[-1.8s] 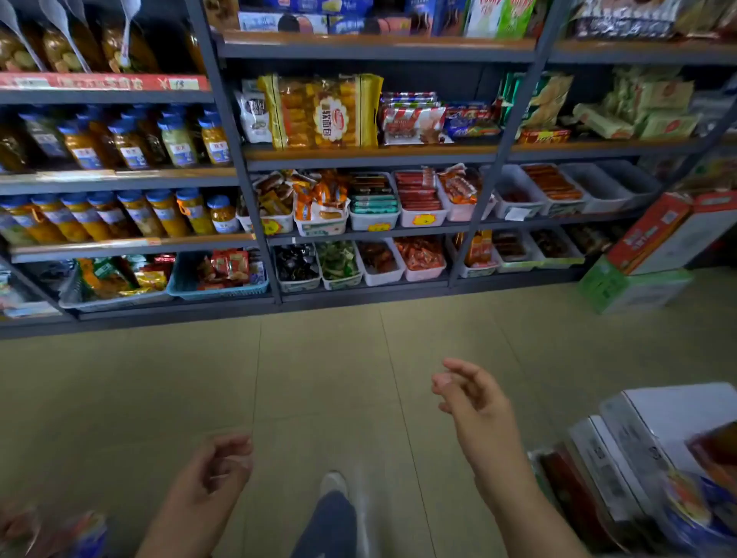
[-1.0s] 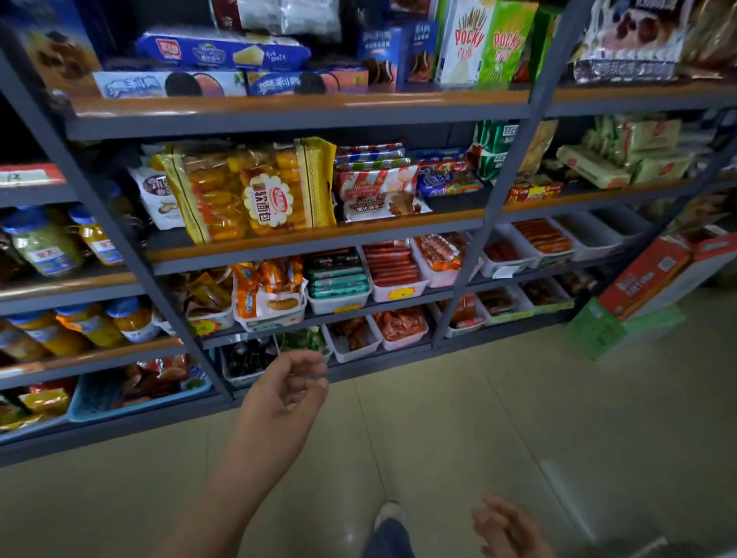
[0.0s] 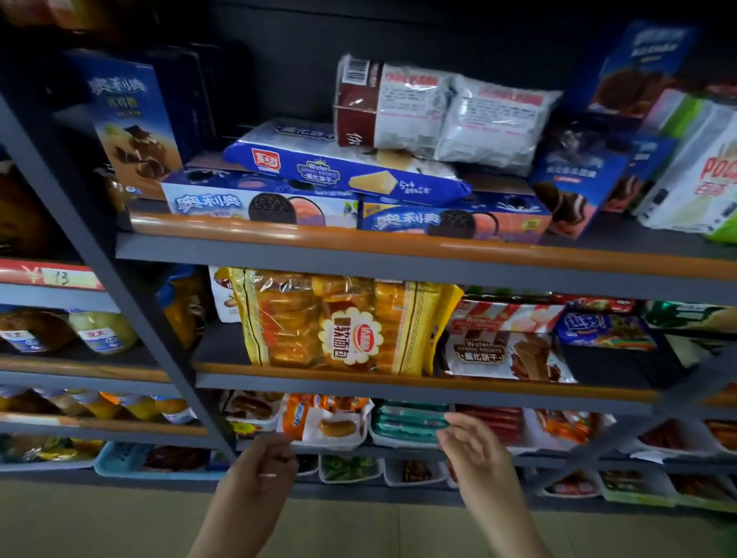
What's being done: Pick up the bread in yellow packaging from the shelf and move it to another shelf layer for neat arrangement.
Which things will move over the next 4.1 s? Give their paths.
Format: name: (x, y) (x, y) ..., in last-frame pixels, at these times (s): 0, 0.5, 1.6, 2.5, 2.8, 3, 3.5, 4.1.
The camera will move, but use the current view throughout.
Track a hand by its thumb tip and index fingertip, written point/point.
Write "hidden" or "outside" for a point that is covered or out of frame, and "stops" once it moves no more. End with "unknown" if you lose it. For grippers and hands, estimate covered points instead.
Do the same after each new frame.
yellow bag of bread rolls: (340, 322) (341, 322) (350, 336) outside outside outside outside outside
left hand: (282, 466)/(291, 451) (271, 340)/(248, 312) (264, 341)/(243, 306) outside outside outside outside outside
right hand: (438, 429)/(438, 419) (422, 337)/(453, 309) (443, 366)/(451, 329) outside unknown

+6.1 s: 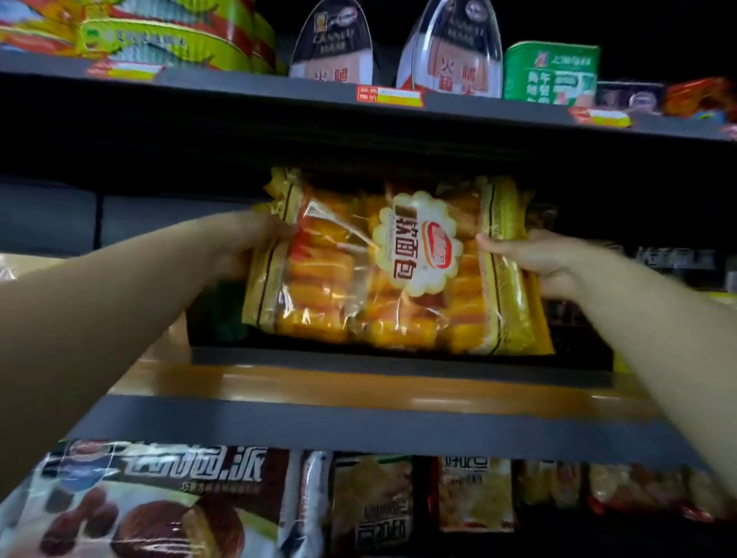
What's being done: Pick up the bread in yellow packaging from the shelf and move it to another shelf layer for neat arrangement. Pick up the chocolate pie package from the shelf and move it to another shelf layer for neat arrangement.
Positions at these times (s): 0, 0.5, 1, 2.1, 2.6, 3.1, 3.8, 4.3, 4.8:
brown and white chocolate pie package: (167, 506) (167, 506) (167, 506) (167, 506) (167, 506) (191, 512) outside outside hidden

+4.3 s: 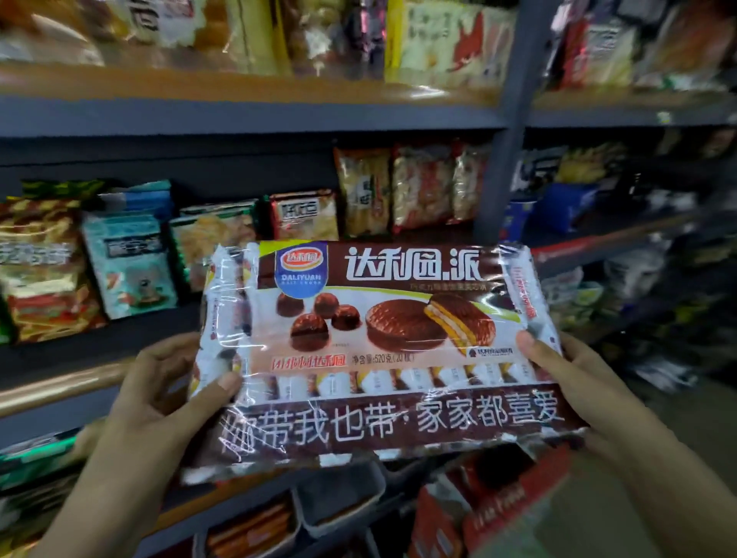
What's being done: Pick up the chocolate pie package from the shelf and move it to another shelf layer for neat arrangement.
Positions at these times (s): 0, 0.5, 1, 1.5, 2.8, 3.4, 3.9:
brown and white chocolate pie package: (380, 351) (724, 353) (710, 277) hidden hidden (619, 40) (612, 28)
red and orange square biscuit packet: (601, 55) (601, 55) (601, 55) (601, 55) hidden (588, 44) (588, 45)
left hand: (230, 404)/(215, 342) outside/(641, 331) (732, 258)/(700, 247) unknown
right hand: (516, 341)/(506, 331) outside outside unknown

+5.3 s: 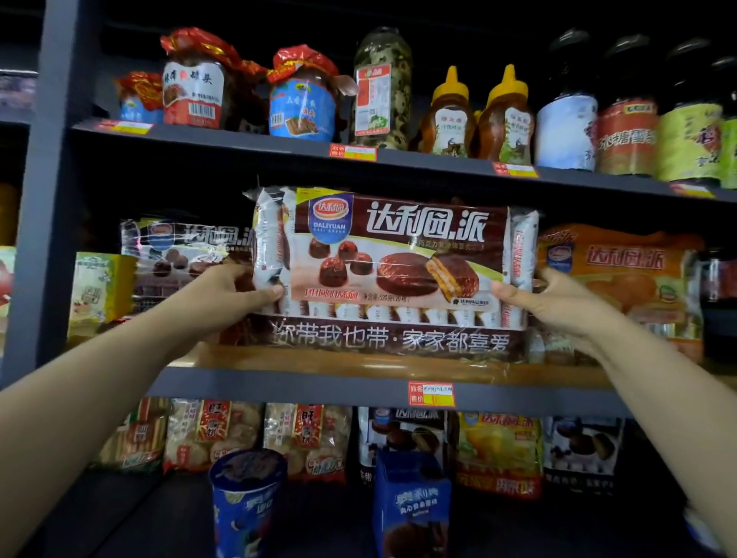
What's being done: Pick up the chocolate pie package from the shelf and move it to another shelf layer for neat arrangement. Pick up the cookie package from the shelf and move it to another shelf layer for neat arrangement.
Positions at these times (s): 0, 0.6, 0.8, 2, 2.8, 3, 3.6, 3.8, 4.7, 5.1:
long white and green cookie package: hidden hidden (637, 363) (637, 363) (637, 363) (637, 363) (646, 358) (641, 355) outside outside
left hand: (288, 288)/(275, 292) (288, 283)/(268, 300) (294, 282)/(260, 312) (283, 303)/(254, 271) (508, 366)/(498, 337) (563, 364)/(553, 337) (552, 366)/(543, 345) (555, 370)/(550, 351) (637, 532)/(577, 464) outside
right hand: (485, 280)/(503, 270) (481, 289)/(496, 286) (486, 286)/(511, 271) (491, 299)/(506, 290) (631, 336)/(635, 321) (661, 338)/(666, 315) (628, 340)/(632, 318) (626, 338)/(627, 320) outside outside

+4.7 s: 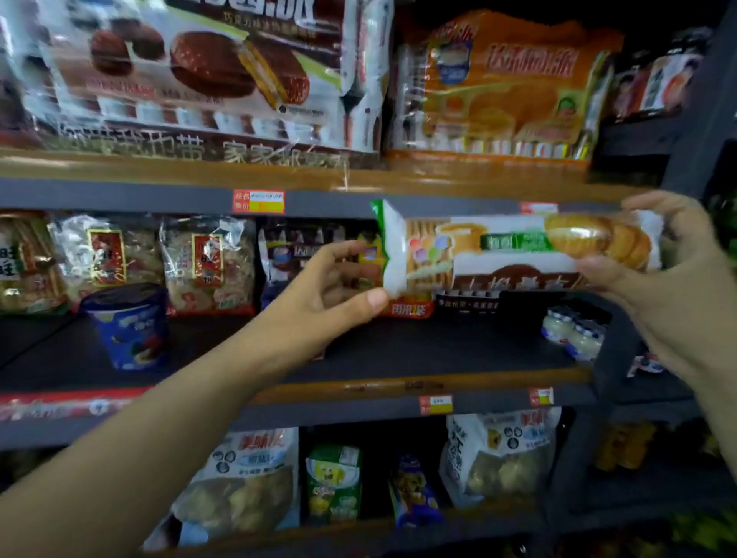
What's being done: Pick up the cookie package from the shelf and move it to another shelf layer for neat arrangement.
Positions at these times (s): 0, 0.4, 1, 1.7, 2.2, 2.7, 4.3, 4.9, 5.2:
long white and green cookie package: (516, 253) (320, 406) (216, 500) outside outside outside outside outside outside
red and orange square biscuit packet: (9, 151) (9, 151) (9, 151) (9, 151) (9, 151) (9, 151) (31, 115) outside (108, 395)
left hand: (394, 289)/(375, 248) (271, 433)/(274, 387) (141, 535)/(159, 473) outside outside outside outside outside outside
right hand: (595, 268)/(629, 203) (376, 420)/(402, 356) (285, 501)/(302, 416) outside/(231, 542) (131, 542)/(144, 517) (59, 418)/(61, 400) outside/(5, 64) outside (35, 413)/(135, 353)

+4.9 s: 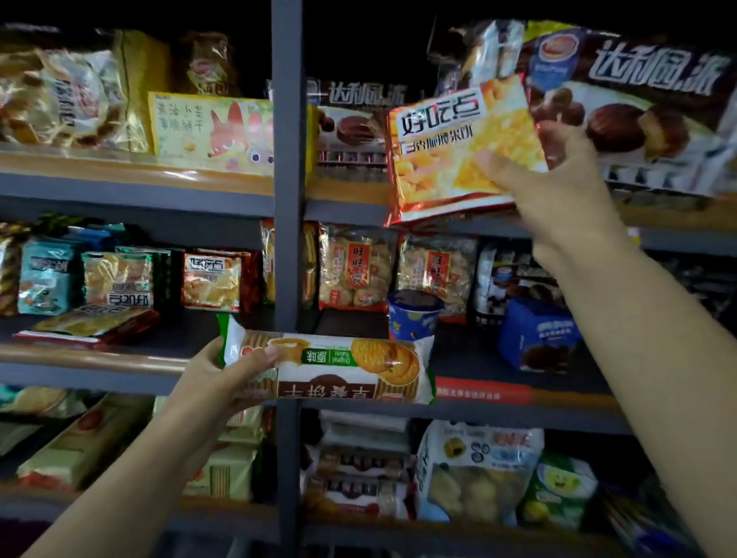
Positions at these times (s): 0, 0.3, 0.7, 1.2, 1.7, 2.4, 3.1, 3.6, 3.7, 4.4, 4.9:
long white and green cookie package: (328, 364) (349, 448) (273, 549) (54, 551) outside (1, 471) outside outside outside (351, 463) (351, 458)
red and orange square biscuit packet: (464, 150) (494, 386) (447, 482) (248, 443) (181, 300) (178, 328) stops
left hand: (285, 372)/(271, 337) (322, 461)/(291, 421) (231, 556)/(208, 531) outside outside outside (160, 537)/(162, 530) (215, 540)/(231, 531) (227, 542)/(241, 537) (270, 554)/(273, 554) (254, 548)/(259, 546)
right hand: (475, 147)/(525, 121) (514, 388)/(533, 351) (475, 470)/(469, 445) (282, 425)/(275, 421) (192, 287)/(208, 289) (126, 354)/(130, 336) outside outside outside (384, 444)/(398, 459) (380, 443)/(403, 445)

